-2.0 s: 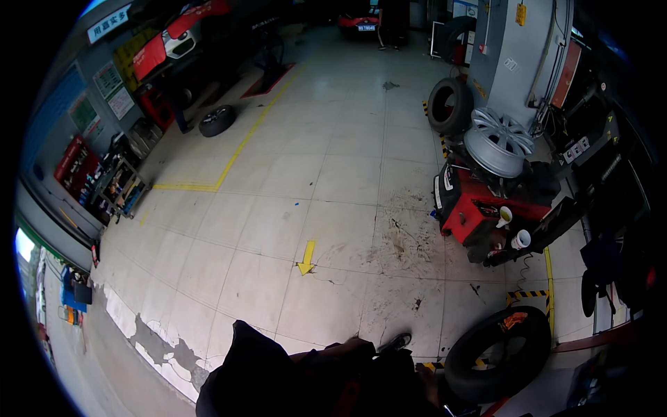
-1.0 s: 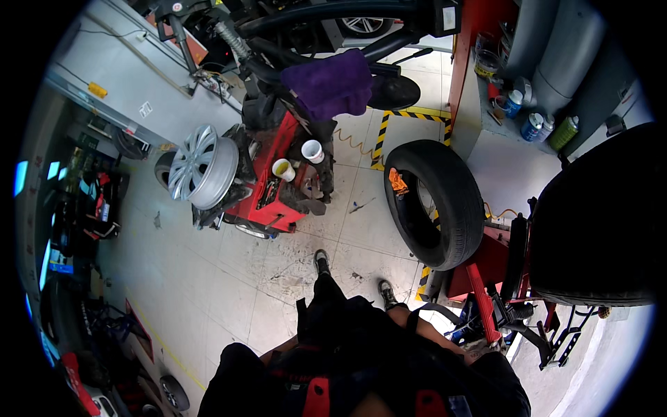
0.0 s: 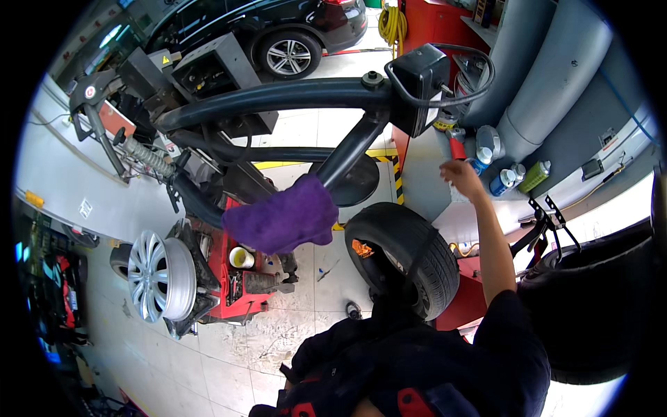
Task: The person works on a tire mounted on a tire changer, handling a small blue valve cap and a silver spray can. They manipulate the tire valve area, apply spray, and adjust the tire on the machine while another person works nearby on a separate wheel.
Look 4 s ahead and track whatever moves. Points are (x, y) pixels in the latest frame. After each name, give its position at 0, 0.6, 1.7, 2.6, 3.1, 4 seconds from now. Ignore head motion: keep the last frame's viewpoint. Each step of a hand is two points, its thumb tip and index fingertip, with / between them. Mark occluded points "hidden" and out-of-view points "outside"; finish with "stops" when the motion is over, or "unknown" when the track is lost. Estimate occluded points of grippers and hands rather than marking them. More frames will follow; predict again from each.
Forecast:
round tire patch with blue backing: hidden hidden (310, 351) outside outside outside
left hand: (306, 341)/(306, 342) (337, 374)/(337, 375) (321, 397)/(324, 396) outside outside outside
right hand: (446, 172)/(442, 170) (436, 108)/(438, 105) (302, 346)/(302, 346) outside outside outside

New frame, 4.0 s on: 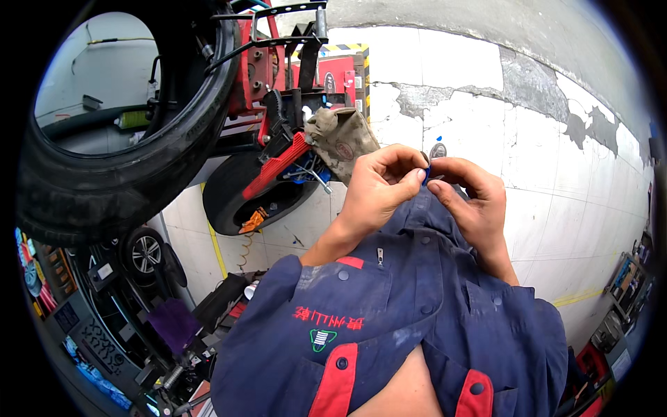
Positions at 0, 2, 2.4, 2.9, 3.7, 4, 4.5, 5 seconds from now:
round tire patch with blue backing: (426, 175) (389, 77) (391, 98) (393, 94) (395, 101) (401, 101) (397, 95) (396, 93)
left hand: (421, 176)/(426, 168) (383, 90)/(368, 73) (393, 103)/(384, 93) (390, 104)/(381, 97) (390, 104)/(384, 105) (395, 104)/(388, 102) (391, 101)/(387, 93) (390, 102)/(390, 94)
right hand: (433, 186)/(436, 166) (402, 73)/(398, 67) (404, 96)/(398, 86) (408, 93)/(399, 87) (405, 90)/(400, 85) (407, 89)/(400, 83) (405, 88)/(397, 78) (402, 97)/(390, 83)

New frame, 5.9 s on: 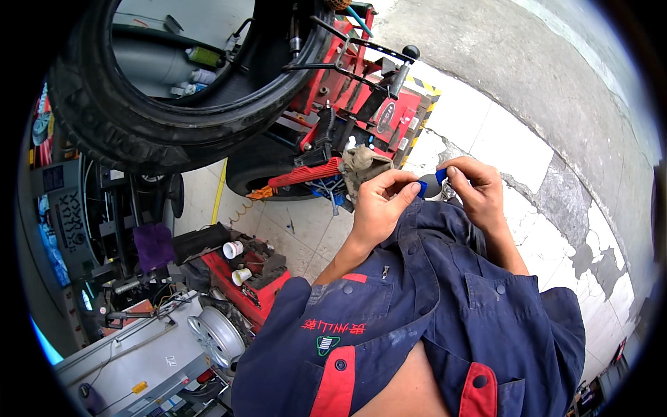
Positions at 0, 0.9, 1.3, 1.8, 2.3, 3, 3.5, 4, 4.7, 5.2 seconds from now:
round tire patch with blue backing: (429, 186) (418, 183) (407, 173) (406, 173) (410, 175) (346, 185) (304, 209) (285, 212) (397, 175) (466, 161)
small piece of blue backing film: (442, 175) (449, 162) (422, 171) (415, 177) (420, 176) (379, 162) hidden hidden hidden hidden
left hand: (418, 186)/(418, 180) (406, 182)/(406, 177) (397, 175)/(395, 175) (396, 177)/(395, 168) (405, 181)/(404, 169) (340, 188)/(341, 182) (300, 215)/(302, 208) (286, 219)/(287, 212) (384, 181)/(372, 169) (458, 158)/(441, 146)
right hand: (451, 171)/(443, 170) (455, 164)/(452, 157) (435, 184)/(434, 174) (428, 185)/(425, 177) (433, 182)/(432, 174) (385, 159)/(383, 156) (375, 124)/(376, 119) (364, 117)/(366, 112) (392, 174)/(381, 170) (464, 161)/(455, 154)

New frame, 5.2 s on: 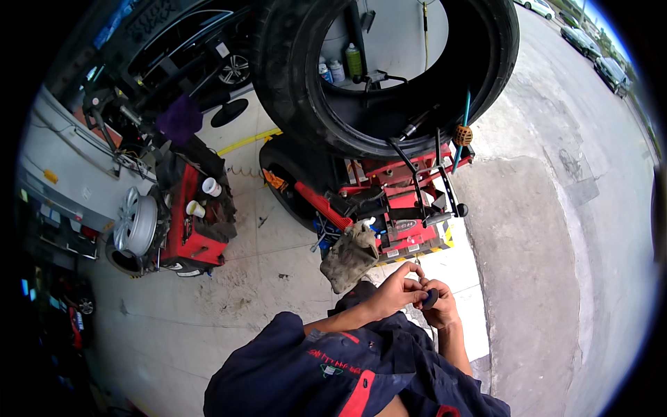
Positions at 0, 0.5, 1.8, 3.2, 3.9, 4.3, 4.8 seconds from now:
round tire patch with blue backing: (429, 298) (450, 256) (438, 142) (347, 397) outside outside (176, 339)
left hand: (427, 292)/(424, 277) (424, 222)/(421, 215) (338, 174)/(331, 174) (351, 401)/(348, 400) outside outside (193, 366)/(194, 362)
right hand: (427, 297)/(427, 289) (448, 253)/(449, 252) (438, 146)/(439, 140) (357, 398)/(350, 394) outside outside (179, 343)/(180, 343)

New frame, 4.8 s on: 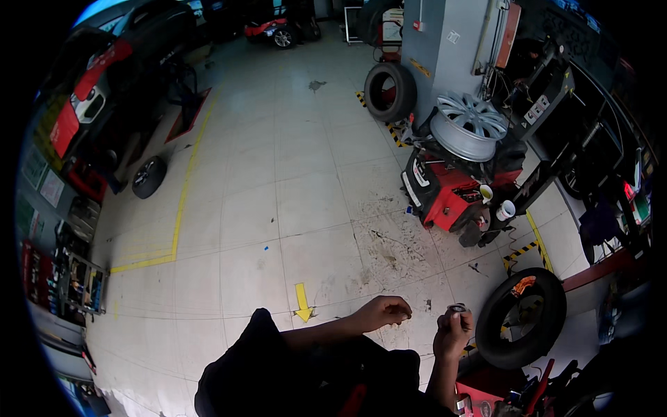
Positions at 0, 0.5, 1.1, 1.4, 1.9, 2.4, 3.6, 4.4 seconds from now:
round tire patch with blue backing: (457, 309) (540, 364) (619, 362) hidden hidden hidden hidden outside
small metal hand tool: hidden hidden hidden hidden hidden hidden (550, 292) (510, 377)
left hand: (405, 319)/(409, 317) (499, 316)/(499, 318) (577, 308)/(576, 310) (600, 293)/(602, 290) (609, 288)/(613, 282) (609, 285)/(611, 282) (547, 309)/(546, 311) (514, 375)/(512, 379)
right hand: (454, 316)/(453, 317) (540, 364)/(538, 364) unknown

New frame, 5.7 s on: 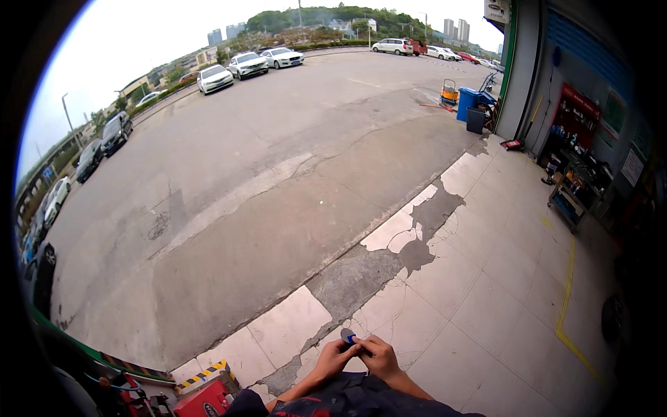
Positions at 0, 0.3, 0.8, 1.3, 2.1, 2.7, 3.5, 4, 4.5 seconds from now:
round tire patch with blue backing: (348, 336) (351, 319) (314, 290) (242, 265) (156, 280) (114, 331) (104, 381) (112, 386) hidden
small metal hand tool: hidden hidden (322, 305) (232, 305) (233, 365) (237, 399) hidden hidden hidden
left hand: (359, 347)/(359, 348) (364, 326)/(362, 330) (331, 305)/(330, 300) (233, 301)/(236, 301) (287, 366)/(291, 365) (237, 404)/(240, 403) outside stops
right hand: (358, 351)/(355, 339) (364, 326)/(360, 318) (322, 287)/(322, 286) (245, 261)/(245, 261) (155, 276)/(156, 278) (113, 329)/(114, 330) (103, 374)/(100, 375) (111, 384)/(108, 386) (119, 390)/(118, 394)

